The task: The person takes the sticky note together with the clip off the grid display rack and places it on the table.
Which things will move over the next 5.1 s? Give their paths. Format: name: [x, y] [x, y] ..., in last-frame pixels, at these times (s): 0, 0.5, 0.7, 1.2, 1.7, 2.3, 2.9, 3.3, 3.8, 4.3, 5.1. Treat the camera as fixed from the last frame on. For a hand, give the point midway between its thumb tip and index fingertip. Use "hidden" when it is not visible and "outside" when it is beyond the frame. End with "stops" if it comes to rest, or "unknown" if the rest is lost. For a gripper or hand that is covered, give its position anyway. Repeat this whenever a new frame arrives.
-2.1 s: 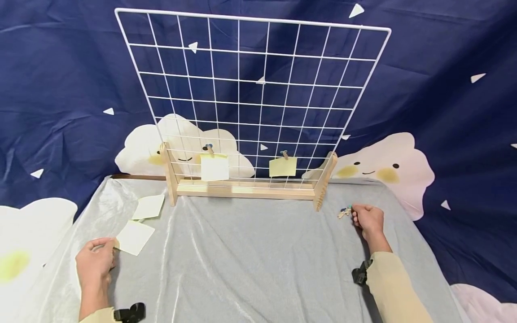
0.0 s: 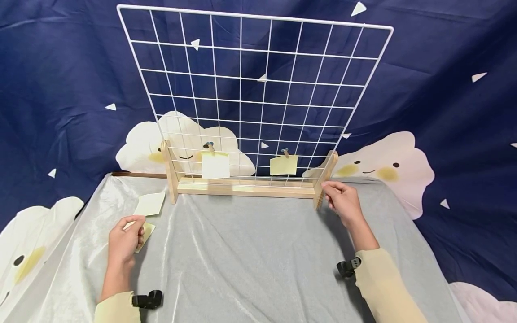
left hand: [151, 217] [164, 211] [168, 210] [182, 205] [190, 200] [197, 190] [204, 184] [207, 181] [209, 178] [212, 178] [213, 177]
right hand: [328, 184] [317, 178] [314, 176] [300, 170] [292, 165] [278, 159] [263, 156] [256, 154] [246, 153] [235, 150] [222, 148]

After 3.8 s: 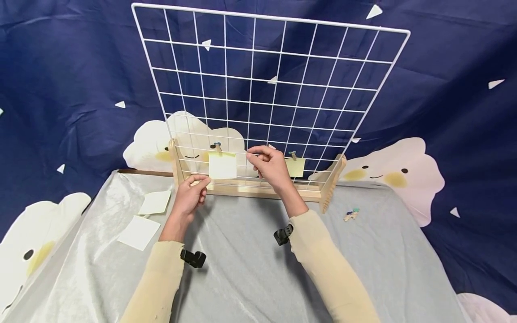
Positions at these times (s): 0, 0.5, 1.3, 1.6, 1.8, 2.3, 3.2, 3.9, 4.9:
pale yellow sticky note: [223, 166] [223, 166] [223, 166] [218, 167] [217, 168] [215, 168] [216, 166] [216, 168] [213, 171]
small wooden clip with blue tip: [219, 148] [219, 148] [219, 148] [219, 148] [219, 148] [216, 146] [218, 147] [223, 144] [249, 155]
right hand: [253, 154] [242, 151] [230, 149] [225, 147] [224, 145] [222, 143] [223, 144] [228, 142] [257, 152]

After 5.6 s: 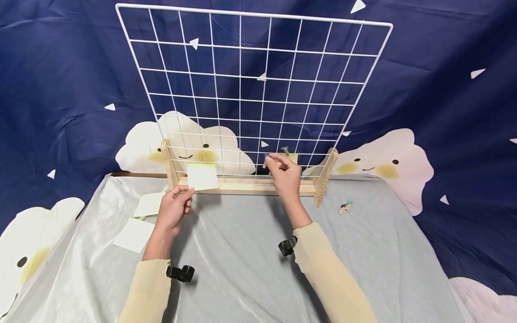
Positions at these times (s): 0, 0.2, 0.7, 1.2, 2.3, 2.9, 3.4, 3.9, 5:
pale yellow sticky note: [202, 176] [202, 176] [201, 181] [198, 183] [189, 199] [187, 202] [187, 205] stops
small wooden clip with blue tip: [266, 161] [273, 162] [289, 168] [304, 172] [326, 182] [344, 189] [351, 196] [354, 201] [354, 211]
left hand: [200, 190] [198, 191] [196, 195] [193, 198] [185, 212] [185, 215] [184, 218] [184, 220] [177, 219]
right hand: [274, 157] [282, 159] [298, 164] [313, 167] [335, 177] [354, 184] [359, 191] [363, 197] [363, 205]

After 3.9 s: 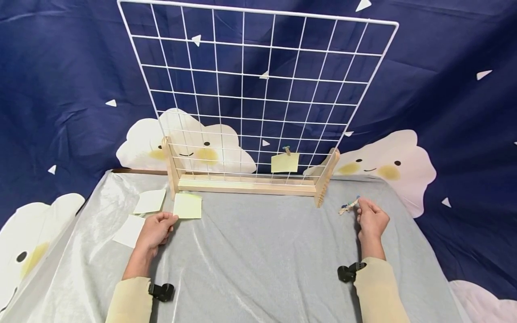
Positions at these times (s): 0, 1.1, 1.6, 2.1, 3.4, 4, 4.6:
left hand: [184, 218] [177, 217] [177, 216] [178, 214] [197, 205] [210, 199] [221, 194]
right hand: [364, 197] [364, 206] [364, 204] [361, 194] [347, 180] [339, 173] [329, 168]

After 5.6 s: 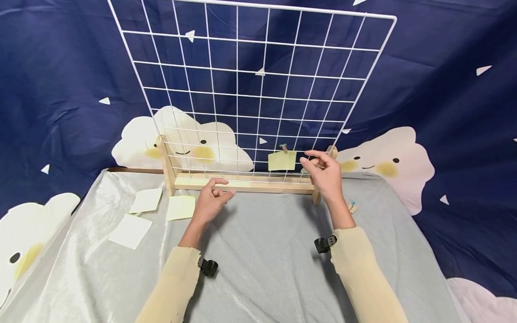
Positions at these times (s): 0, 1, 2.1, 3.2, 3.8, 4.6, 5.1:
pale yellow sticky note: [282, 161] [282, 161] [282, 161] [279, 163] [278, 163] [263, 164] [250, 168]
small wooden clip with teal tip: [284, 148] [284, 148] [284, 148] [284, 146] [286, 145] [290, 151] [297, 158]
left hand: [237, 187] [256, 185] [270, 175] [277, 171] [274, 172] [258, 172] [245, 175]
right hand: [310, 156] [297, 150] [290, 146] [289, 145] [292, 143] [296, 151] [304, 154]

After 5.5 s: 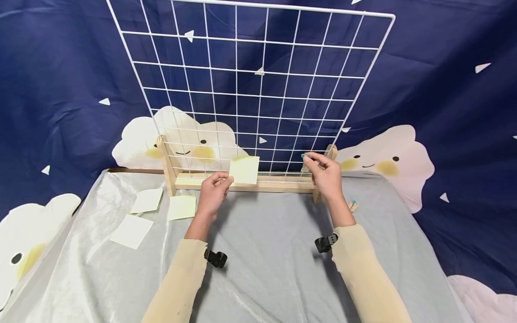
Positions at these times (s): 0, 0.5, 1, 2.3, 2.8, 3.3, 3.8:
pale yellow sticky note: [244, 170] [239, 177] [234, 182] [216, 199] [211, 203] [211, 205] [209, 206]
small wooden clip with teal tip: [304, 160] [308, 163] [311, 166] [326, 178] [333, 182] [337, 188] [334, 198]
left hand: [239, 178] [234, 185] [228, 189] [210, 203] [205, 207] [203, 209] [200, 212]
right hand: [312, 156] [316, 159] [320, 164] [333, 175] [339, 179] [343, 183] [343, 191]

